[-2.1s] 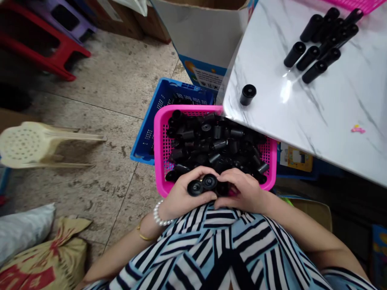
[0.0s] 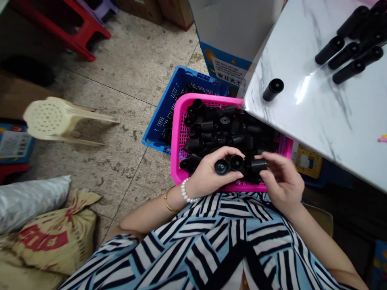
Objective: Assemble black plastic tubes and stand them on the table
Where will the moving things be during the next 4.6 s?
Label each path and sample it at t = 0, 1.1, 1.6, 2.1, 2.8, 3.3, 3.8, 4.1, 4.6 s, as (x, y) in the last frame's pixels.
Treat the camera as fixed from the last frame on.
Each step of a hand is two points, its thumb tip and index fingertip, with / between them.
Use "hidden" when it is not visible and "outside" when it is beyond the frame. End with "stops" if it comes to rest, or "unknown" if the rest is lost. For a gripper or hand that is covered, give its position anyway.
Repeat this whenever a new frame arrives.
black plastic tube: (222, 167) (230, 175) (230, 172) (227, 171) (229, 171) (228, 167) (230, 170) (234, 170) (234, 169)
black plastic tube: (236, 164) (244, 171) (242, 170) (241, 169) (242, 168) stops
left hand: (244, 177)/(242, 159) (243, 179)/(252, 163) stops
right hand: (259, 172)/(263, 156) (257, 181)/(257, 165) (251, 185)/(252, 167) (256, 177)/(259, 156) (257, 177)/(260, 160) (277, 158)/(275, 143) (273, 154)/(275, 139) (260, 176)/(254, 157) (241, 174)/(244, 153)

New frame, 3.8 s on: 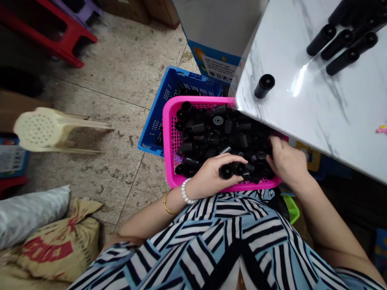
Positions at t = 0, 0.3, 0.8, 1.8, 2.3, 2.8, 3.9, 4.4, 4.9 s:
black plastic tube: (264, 86) (264, 86) (264, 86) (264, 86) (265, 76) (297, 34) hidden hidden hidden
black plastic tube: (226, 172) (230, 172) (230, 171) (224, 162) (263, 113) (297, 23) hidden hidden hidden
black plastic tube: (239, 168) (242, 168) (239, 167) (244, 155) (319, 117) (381, 60) hidden hidden hidden
black plastic tube: hidden (254, 170) (250, 169) (261, 162) (324, 141) (382, 70) (369, 62) (366, 64) (377, 48)
left hand: (242, 177)/(247, 163) (244, 178)/(249, 164) (245, 179)/(247, 162) (249, 167)/(254, 143) (298, 122)/(303, 62) (310, 35)/(306, 23) outside/(310, 26) (223, 147)/(227, 138) (245, 147)/(246, 133)
right hand: (270, 152)/(271, 136) (256, 176)/(248, 158) (237, 176)/(237, 156) (249, 174)/(260, 145) (308, 129)/(329, 95) (355, 75)/(386, 56) outside (361, 72)/outside (365, 58)/outside

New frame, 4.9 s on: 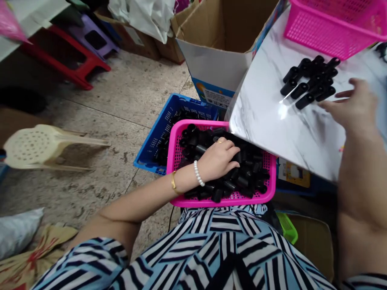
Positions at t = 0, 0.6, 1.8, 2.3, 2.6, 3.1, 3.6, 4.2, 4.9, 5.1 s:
black plastic tube: hidden hidden (234, 181) (232, 179) (235, 182) (219, 179) (221, 188) (270, 98) (270, 107) (270, 107)
black plastic tube: hidden hidden hidden hidden hidden hidden hidden hidden (251, 170) (235, 176)
left hand: (237, 164)/(238, 152) (243, 177)/(241, 159) (239, 187)/(243, 174) (234, 188)/(240, 175) (235, 191)/(241, 180) (228, 178)/(224, 187) (239, 194)/(228, 190) (274, 105)/(277, 103) (255, 175)/(264, 160) (248, 185)/(244, 173)
right hand: (318, 100)/(348, 84) (254, 171)/(251, 161) (245, 188)/(244, 175) (253, 179)/(256, 160) (240, 190)/(237, 171) (263, 167)/(259, 159) (264, 168)/(263, 166) (264, 173)/(261, 163) (260, 165)/(257, 163) (251, 176)/(248, 175)

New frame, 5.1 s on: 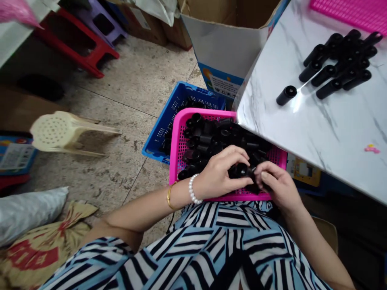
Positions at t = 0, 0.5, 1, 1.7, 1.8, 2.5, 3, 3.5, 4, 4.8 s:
black plastic tube: (241, 171) (247, 173) (253, 175) (248, 177) (247, 176) (239, 183) (237, 179) (242, 182) (240, 182) (277, 94)
black plastic tube: hidden hidden hidden hidden hidden hidden (260, 175) (259, 176) (254, 173) (320, 108)
left hand: (254, 181)/(251, 168) (259, 185)/(250, 166) (254, 182)/(265, 167) (254, 184)/(263, 168) (252, 180)/(261, 162) (251, 183)/(254, 182) (255, 186)/(260, 166) (247, 188)/(252, 180) (248, 185)/(247, 180) (281, 106)/(283, 90)
right hand: (259, 172)/(256, 170) (272, 178)/(276, 174) (279, 177)/(277, 164) (258, 188)/(259, 168) (265, 186)/(256, 165) (269, 180)/(268, 169) (264, 176)/(262, 169) (266, 183)/(264, 165) (249, 194)/(244, 171) (313, 106)/(354, 84)

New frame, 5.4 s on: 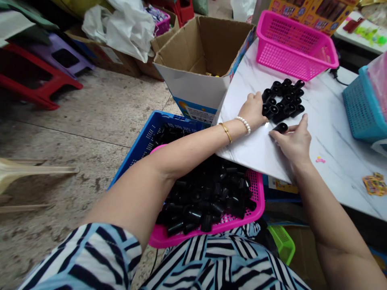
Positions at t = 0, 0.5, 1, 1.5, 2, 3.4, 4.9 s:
black plastic tube: (280, 129) (297, 107) (297, 117) (297, 117) (297, 117) hidden hidden
black plastic tube: hidden hidden hidden (231, 209) (215, 209) (212, 214) (200, 220)
left hand: (266, 121)/(264, 100) (273, 115)/(267, 93) (236, 194)/(239, 194) (233, 214)/(239, 197) (217, 215)/(222, 201) (210, 220)/(219, 210) (220, 222)/(217, 203)
right hand: (272, 132)/(302, 113) (275, 121)/(313, 101) (256, 191)/(249, 183) (242, 214)/(241, 195) (245, 207)/(242, 192) (231, 195)/(225, 183) (224, 221)/(222, 204)

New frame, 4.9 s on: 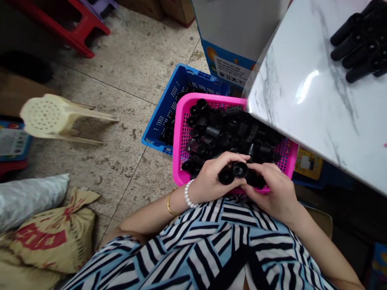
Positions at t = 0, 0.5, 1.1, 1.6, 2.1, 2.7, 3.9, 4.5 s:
black plastic tube: (226, 176) (217, 178) (210, 174) (214, 170) (215, 174) (215, 178) (213, 170) (215, 171)
black plastic tube: (239, 170) (233, 177) (226, 172) (229, 169) (229, 172) (230, 176) (228, 167) (230, 166)
black plastic tube: (255, 179) (243, 182) (238, 176) (240, 171) (242, 176) (248, 177) (248, 172) (245, 171)
left hand: (246, 183)/(245, 164) (239, 192)/(242, 173) (234, 185)/(233, 166) (238, 180)/(235, 162) (236, 182)/(237, 167) (236, 185)/(237, 171) (237, 175)/(231, 159) (240, 174)/(234, 159)
right hand: (248, 183)/(250, 167) (245, 172)/(251, 161) (255, 144)/(256, 132) (250, 147)/(243, 139) (251, 188)/(243, 169) (249, 184)/(249, 169) (252, 175)/(250, 166) (239, 184)/(240, 160)

